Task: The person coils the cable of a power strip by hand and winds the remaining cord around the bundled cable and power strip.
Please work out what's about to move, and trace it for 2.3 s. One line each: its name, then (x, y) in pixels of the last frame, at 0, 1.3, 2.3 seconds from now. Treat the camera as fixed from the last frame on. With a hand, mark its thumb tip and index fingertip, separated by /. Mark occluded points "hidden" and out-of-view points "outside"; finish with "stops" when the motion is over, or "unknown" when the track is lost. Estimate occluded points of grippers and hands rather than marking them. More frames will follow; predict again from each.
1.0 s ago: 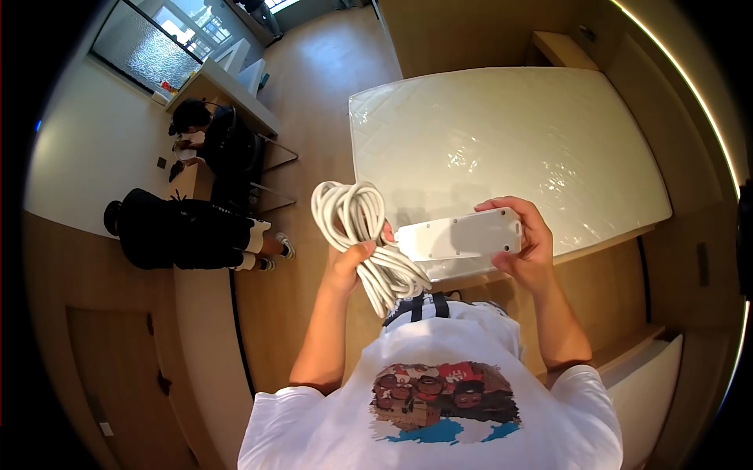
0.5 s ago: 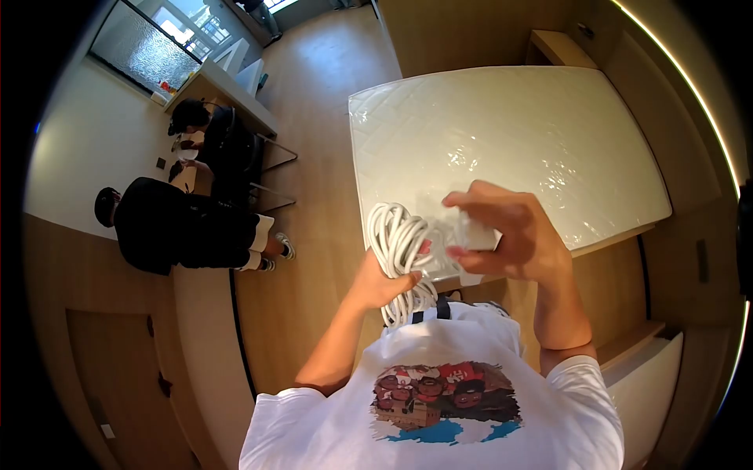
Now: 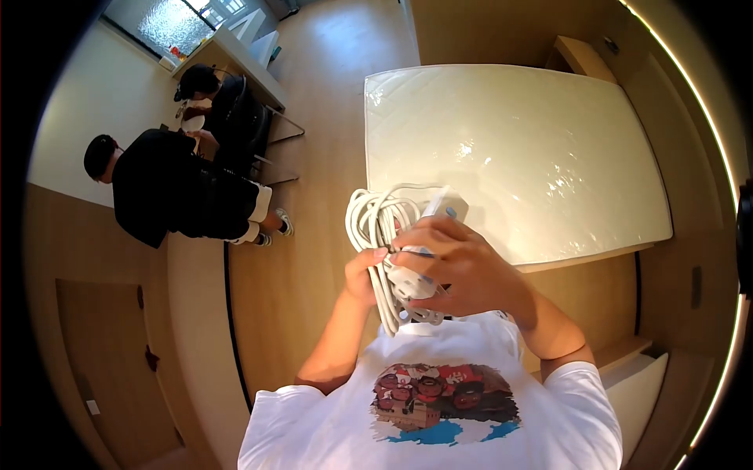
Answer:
white power strip with coiled cable: (408, 249) (321, 213) (431, 177)
left hand: (377, 252)/(398, 227) (311, 224)/(340, 211) (440, 193)/(430, 170)
right hand: (418, 302)/(402, 265) (320, 262)/(331, 213) (442, 272)/(450, 255)

